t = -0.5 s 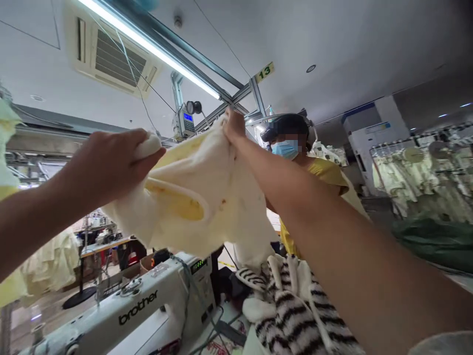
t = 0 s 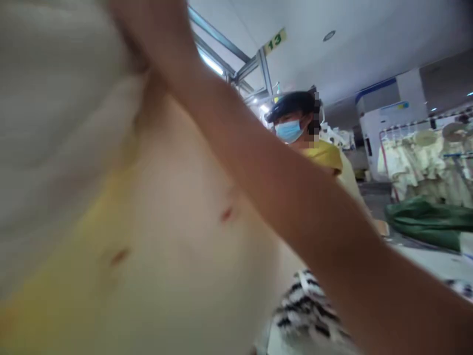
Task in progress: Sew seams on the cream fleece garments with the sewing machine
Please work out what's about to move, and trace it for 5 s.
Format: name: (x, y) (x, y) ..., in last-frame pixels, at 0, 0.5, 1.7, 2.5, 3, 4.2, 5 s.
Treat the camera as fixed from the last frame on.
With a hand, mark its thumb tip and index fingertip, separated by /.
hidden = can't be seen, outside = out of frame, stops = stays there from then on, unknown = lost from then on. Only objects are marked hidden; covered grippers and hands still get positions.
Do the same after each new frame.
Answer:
cream fleece garment: (83, 262) hidden hidden hidden hidden outside outside

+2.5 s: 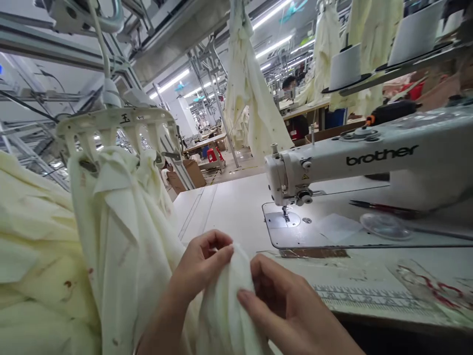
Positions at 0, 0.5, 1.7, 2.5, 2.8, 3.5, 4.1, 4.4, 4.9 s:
cream fleece garment: (148, 271) (149, 263) (236, 248) (244, 222) (244, 222) (245, 223) (245, 236) (244, 235) (247, 229)
left hand: (233, 248)/(227, 249) (231, 310)/(240, 269) (245, 199)/(250, 200) (313, 241)/(306, 238) (305, 239)/(306, 237) (305, 235)/(305, 235) (296, 228)/(294, 234) (286, 219)/(280, 222) (285, 218)/(283, 222)
right hand: (239, 291)/(256, 303) (260, 249)/(246, 223) (301, 240)/(313, 252) (318, 233)/(313, 236) (317, 237)/(315, 237) (315, 239)/(317, 242) (303, 230)/(308, 234) (298, 222)/(299, 225) (304, 228)/(291, 231)

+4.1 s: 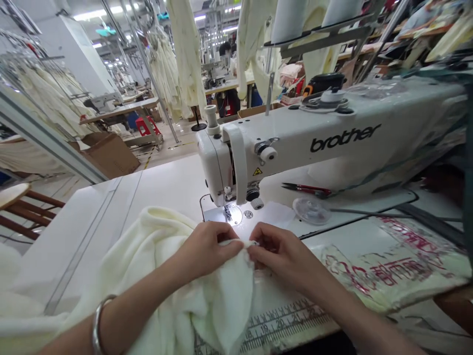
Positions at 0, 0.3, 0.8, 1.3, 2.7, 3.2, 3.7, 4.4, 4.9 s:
cream fleece garment: (170, 281) (171, 267) (176, 257) (177, 250) (179, 255) (177, 253) (180, 249) (180, 254) (178, 256)
left hand: (241, 242)/(238, 251) (227, 222)/(221, 229) (226, 220)/(224, 227) (222, 219)/(218, 225) unknown
right hand: (248, 244)/(253, 247) (240, 223)/(241, 227) (248, 238)/(233, 241) (244, 236)/(231, 234) (244, 228)/(229, 225) (244, 227)/(229, 225) (244, 233)/(229, 228) (245, 232)/(229, 226) (246, 231)/(230, 224)

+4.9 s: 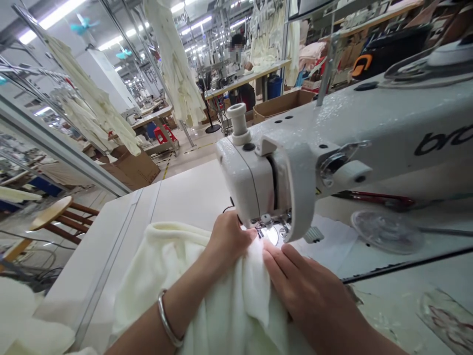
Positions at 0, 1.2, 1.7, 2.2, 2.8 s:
left hand: (253, 230)/(253, 229) (241, 223)/(244, 225) unknown

